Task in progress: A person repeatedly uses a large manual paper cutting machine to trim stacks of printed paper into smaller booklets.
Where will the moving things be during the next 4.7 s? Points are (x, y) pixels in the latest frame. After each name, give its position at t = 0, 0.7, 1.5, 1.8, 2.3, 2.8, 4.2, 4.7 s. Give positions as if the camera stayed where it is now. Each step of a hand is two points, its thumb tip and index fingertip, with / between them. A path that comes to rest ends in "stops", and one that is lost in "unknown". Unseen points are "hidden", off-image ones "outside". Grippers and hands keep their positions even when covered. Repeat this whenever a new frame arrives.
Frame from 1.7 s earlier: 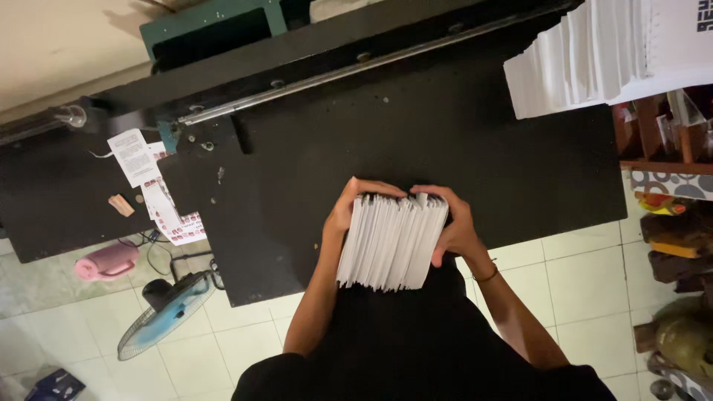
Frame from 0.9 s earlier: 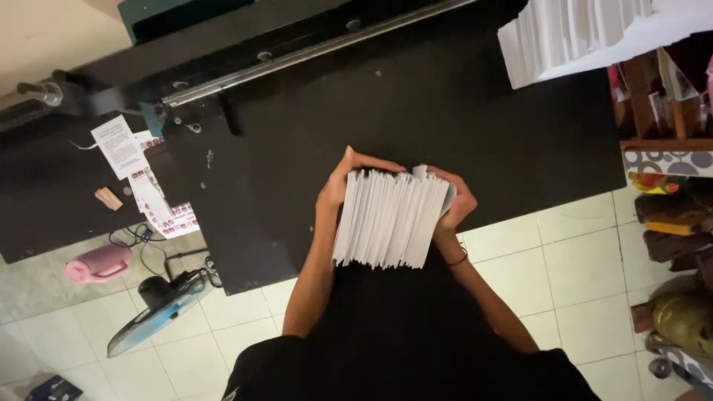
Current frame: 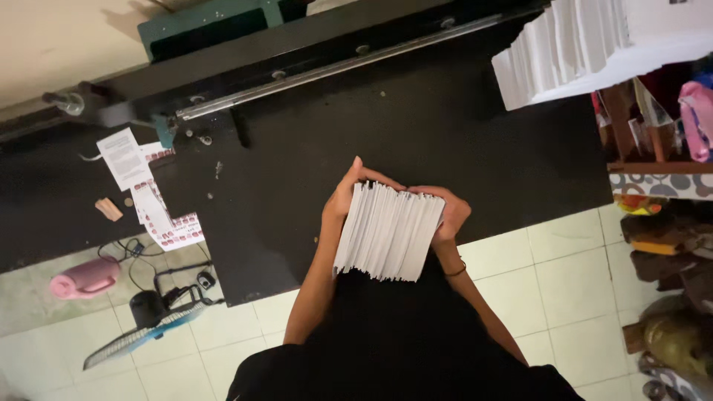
stack of printed white sheets: (388, 232) (388, 226) (388, 226) (389, 225) (396, 222) (388, 222) (399, 257) (413, 240)
left hand: (360, 164)/(406, 192) (326, 231)/(350, 214) (367, 285)/(355, 197) (374, 286)/(357, 190) (395, 222)/(361, 165) (381, 230)/(358, 202) (349, 242)/(373, 196) (396, 262)/(367, 202)
right hand: (426, 215)/(411, 197) (447, 215)/(424, 196) (448, 214)/(415, 196) (444, 214)/(414, 196) (462, 224)/(443, 216) (423, 235)/(429, 218) (419, 286)/(418, 258) (425, 261)/(416, 237)

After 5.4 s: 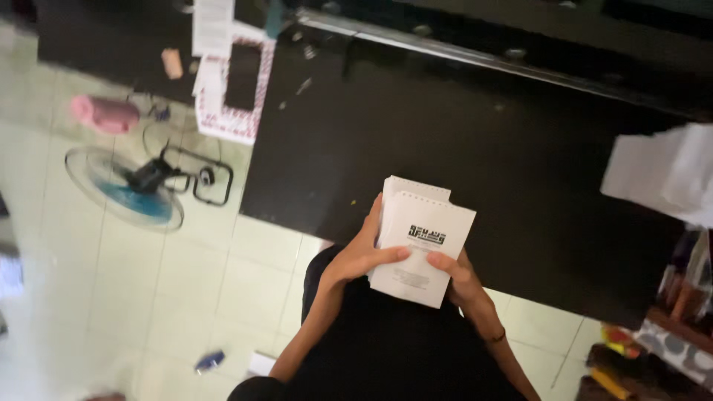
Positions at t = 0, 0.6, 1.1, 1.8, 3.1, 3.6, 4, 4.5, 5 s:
stack of printed white sheets: (420, 243) (206, 184) outside outside outside outside outside hidden hidden
left hand: (422, 257)/(386, 190) (210, 185)/(211, 145) (58, 39)/(74, 23) (57, 3)/(78, 4) (306, 117)/(286, 70) (399, 155)/(395, 87) (413, 146)/(419, 82) (418, 140)/(431, 78) (423, 141)/(436, 81)
right hand: (425, 262)/(426, 238) (277, 205)/(282, 187) (83, 47)/(104, 34) (81, 25)/(138, 17) (372, 131)/(382, 119) (434, 159)/(469, 138) (432, 134)/(472, 131) (468, 160)/(494, 108) (438, 133)/(481, 146)

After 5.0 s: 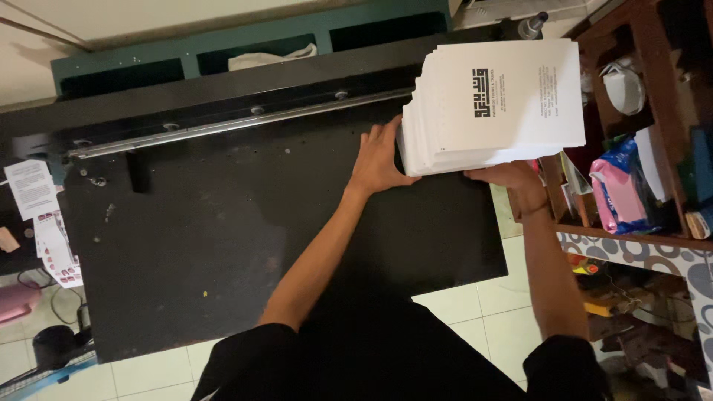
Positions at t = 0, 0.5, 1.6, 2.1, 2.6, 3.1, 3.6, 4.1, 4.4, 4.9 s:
thick stack of printed white sheets: (504, 100) (504, 100) (504, 100) (504, 100) (496, 90) (502, 99) (503, 96) (492, 89) (493, 84) (500, 82)
left hand: (420, 186)/(403, 124) (413, 189)/(399, 122) (414, 185)/(396, 121) (448, 201)/(404, 93) (450, 167)/(416, 80) (447, 169)/(421, 86) (452, 167)/(422, 76) stops
right hand: (438, 174)/(475, 162) (467, 203)/(520, 160) (525, 197)/(553, 187) (449, 180)/(439, 115) (464, 163)/(447, 103) (460, 171)/(449, 88) (455, 159)/(467, 102) (456, 153)/(475, 107) (457, 161)/(495, 100) (473, 148)/(512, 94)

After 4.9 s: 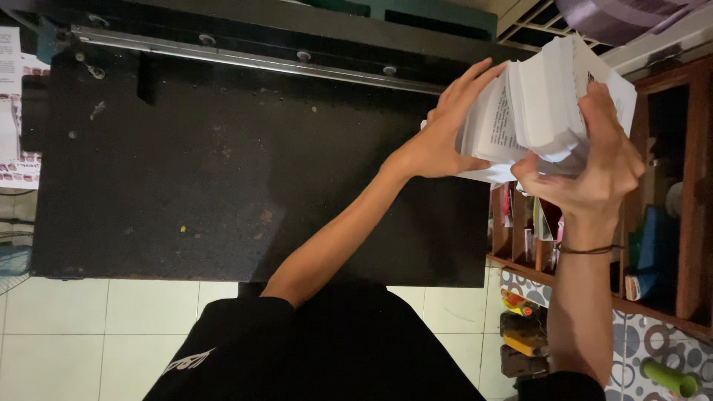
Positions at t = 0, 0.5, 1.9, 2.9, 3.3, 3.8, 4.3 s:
thick stack of printed white sheets: (568, 100) (574, 100) (553, 99) (550, 103) (555, 94) (566, 96) (599, 94)
left hand: (493, 173)/(502, 75) (515, 90)/(544, 67) (499, 62)/(520, 65) (506, 57)/(503, 46) (508, 174)/(499, 87) (500, 165)/(520, 93) (562, 130)/(549, 49)
right hand: (530, 152)/(590, 110) (544, 153)/(621, 108) (507, 154)/(575, 104) (513, 156)/(558, 93) (531, 137)/(582, 87) (550, 143)/(598, 89) (566, 131)/(637, 93)

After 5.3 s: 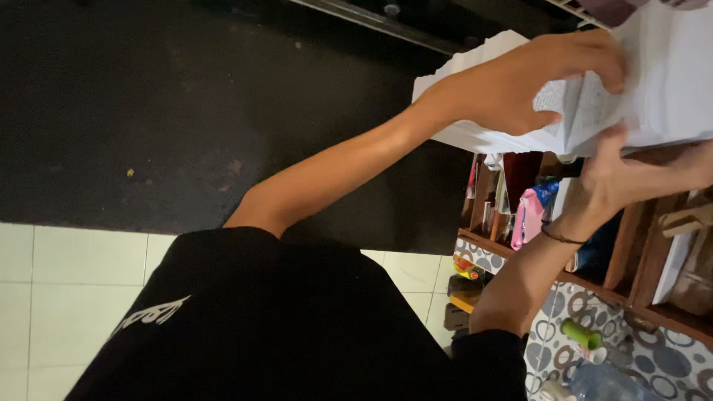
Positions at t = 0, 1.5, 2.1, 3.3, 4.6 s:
thick stack of printed white sheets: (666, 72) (632, 73) (622, 70) (622, 75) (644, 69)
left hand: (546, 117)/(608, 108) (582, 90)/(574, 95) (590, 105)/(566, 94) (566, 134)/(554, 98) (574, 113)/(590, 31)
right hand: (629, 121)/outside (580, 117)/(688, 72) (559, 131)/(664, 69) (578, 126)/(668, 70) (591, 132)/(693, 78)

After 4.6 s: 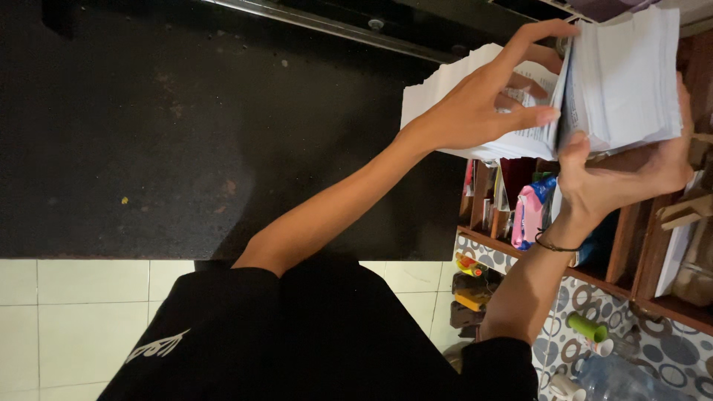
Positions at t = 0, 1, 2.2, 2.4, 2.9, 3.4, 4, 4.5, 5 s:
thick stack of printed white sheets: (624, 80) (643, 79) (634, 81) (632, 84) (620, 83) (588, 88) (601, 81) (603, 77) (596, 78)
left hand: (557, 123)/(569, 42) (555, 119)/(582, 74) (529, 110)/(572, 46) (546, 106)/(557, 97) (569, 117)/(557, 107) (550, 127)/(535, 109) (556, 130)/(542, 108) (533, 122)/(535, 98) (555, 122)/(537, 104)
right hand: (574, 143)/(673, 88) (596, 139)/(691, 87) (593, 142)/(684, 88) (587, 149)/(681, 91) (581, 138)/(664, 88) (548, 144)/(631, 83) (573, 142)/(641, 76) (575, 141)/(641, 77) (571, 135)/(640, 78)

